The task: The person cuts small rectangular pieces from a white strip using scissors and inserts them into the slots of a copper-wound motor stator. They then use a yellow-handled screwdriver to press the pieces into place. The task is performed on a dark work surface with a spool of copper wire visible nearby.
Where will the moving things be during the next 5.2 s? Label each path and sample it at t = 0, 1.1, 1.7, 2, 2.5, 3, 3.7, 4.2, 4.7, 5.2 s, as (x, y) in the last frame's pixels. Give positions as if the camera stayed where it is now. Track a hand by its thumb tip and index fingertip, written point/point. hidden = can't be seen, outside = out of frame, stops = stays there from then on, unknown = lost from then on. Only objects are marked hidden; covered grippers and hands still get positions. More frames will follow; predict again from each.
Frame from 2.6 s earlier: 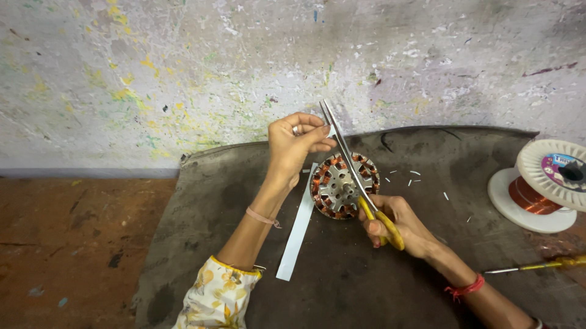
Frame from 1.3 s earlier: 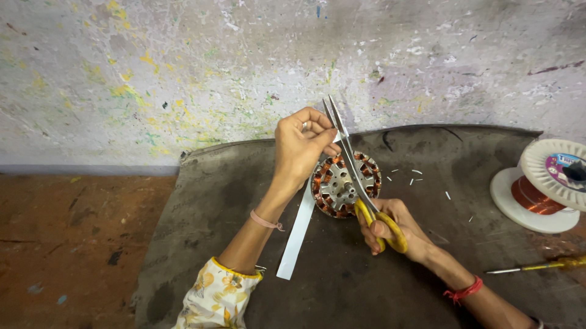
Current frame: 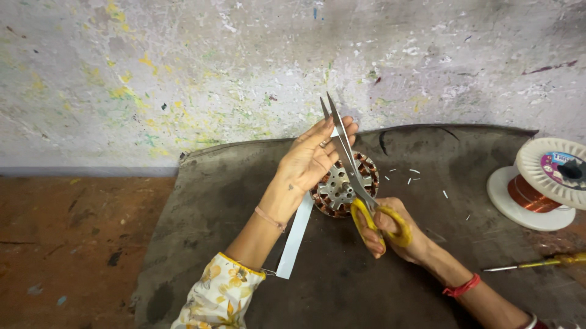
yellow-handled scissors: (358, 187) (399, 166) (404, 184) (414, 185) stops
small white paper piece: (335, 133) (330, 131) (363, 150) (384, 175) (387, 177) (390, 174) (394, 179) (389, 175) stops
small white paper piece: hidden (315, 139) (346, 156) (367, 176) (372, 193) (377, 212) stops
left hand: (330, 123)/(338, 119) (307, 126)/(325, 121) (330, 134)/(358, 137) (352, 152)/(379, 161) (368, 162)/(381, 179) (384, 168)/(393, 176) (389, 179)/(391, 179) (382, 175)/(386, 172) (383, 175)/(382, 165) (384, 172)/(386, 177)
right hand: (381, 217)/(367, 226) (399, 202)/(412, 184) (424, 200)/(427, 176) (390, 180)/(396, 168) (395, 176)/(394, 170) (396, 177)/(394, 170) (398, 180)/(395, 171) (394, 179)/(395, 170) (393, 179)/(394, 176) (392, 181)/(395, 166)

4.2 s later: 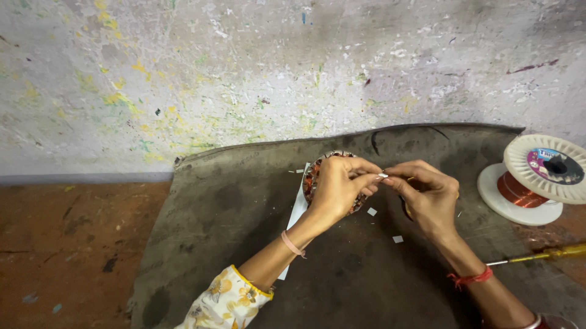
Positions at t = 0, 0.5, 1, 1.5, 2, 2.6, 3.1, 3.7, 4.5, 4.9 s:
copper-wound motor stator: (336, 184) (336, 184) (336, 184) (336, 184) (336, 184) (348, 186) (355, 189) stops
small white paper piece: (383, 175) (385, 173) (382, 177) (383, 178) (388, 174) (381, 176) (380, 178) (377, 181) (372, 184) (372, 185)
left hand: (376, 175)/(380, 172) (377, 175)/(376, 165) (378, 173)/(380, 177) (378, 175)/(382, 176) (319, 167)/(311, 149) (338, 185)/(336, 156) (362, 189)/(361, 168) (363, 181)/(358, 164) (362, 169)/(363, 152) (365, 175)/(367, 155)
right hand: (388, 179)/(388, 170) (387, 179)/(388, 175) (386, 181)/(389, 166) (389, 182)/(390, 170) (394, 174)/(394, 170) (388, 179)/(387, 172) (386, 181)/(386, 174) (384, 184)/(385, 175) (377, 189)/(380, 181) (377, 187)/(380, 180)

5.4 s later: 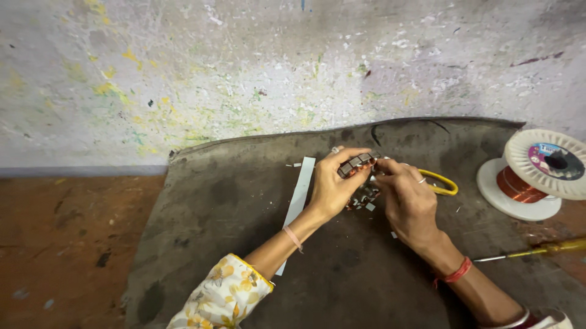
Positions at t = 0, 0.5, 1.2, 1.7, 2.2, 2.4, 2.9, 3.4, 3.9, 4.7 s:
small white paper piece: (373, 178) (375, 173) (369, 179) (369, 177) (378, 175) (377, 174) (375, 175) (370, 175) (397, 163) (382, 166)
right hand: (380, 180)/(382, 176) (382, 174)/(384, 170) (383, 183)/(374, 177) (387, 183)/(375, 174) (385, 176)/(385, 172) (385, 177)/(385, 173) (385, 177)/(384, 174) (387, 179)/(377, 171) (402, 166)/(403, 162) (389, 168)/(392, 165)

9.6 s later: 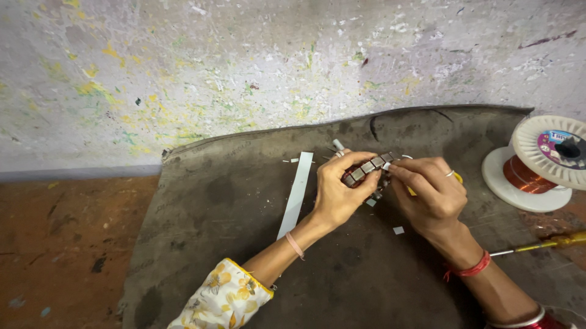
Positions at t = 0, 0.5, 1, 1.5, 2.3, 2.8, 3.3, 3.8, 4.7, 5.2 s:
copper-wound motor stator: (368, 175) (369, 175) (362, 174) (353, 166) (337, 169) (337, 169) (337, 169) (341, 168) (368, 176) (368, 175)
small white paper piece: (386, 166) (387, 166) (388, 165) (378, 164) (380, 163) (380, 163) (376, 173) (383, 164) (393, 159) (392, 158)
left hand: (377, 174)/(376, 158) (379, 173)/(377, 158) (361, 161)/(360, 148) (345, 138)/(327, 115) (374, 161)/(380, 162) (374, 164)/(379, 162) (375, 160)/(379, 158) (324, 170)/(310, 142) (377, 177)/(372, 148) (378, 178)/(376, 149)
right hand: (394, 170)/(395, 166) (394, 173)/(394, 168) (398, 166)/(399, 163) (387, 166)/(385, 164) (390, 165)/(384, 165) (387, 169)/(378, 166) (385, 174)/(379, 166) (391, 169)/(388, 156) (401, 164)/(401, 158) (399, 164)/(398, 156)

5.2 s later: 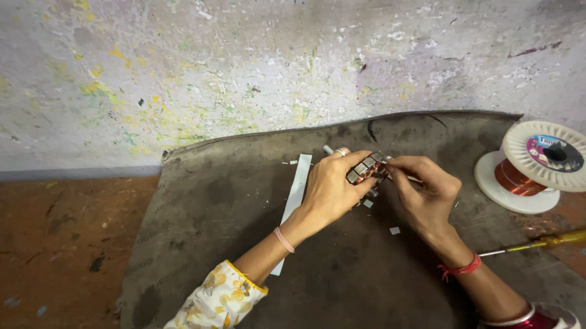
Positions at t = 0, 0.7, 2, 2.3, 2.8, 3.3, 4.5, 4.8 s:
right hand: (394, 166)/(394, 158) (395, 167)/(393, 158) (390, 175)/(387, 166) (388, 176)/(387, 168) (388, 176)/(386, 168) (385, 176)/(387, 170) (383, 171)/(386, 162) (387, 171)/(387, 162)

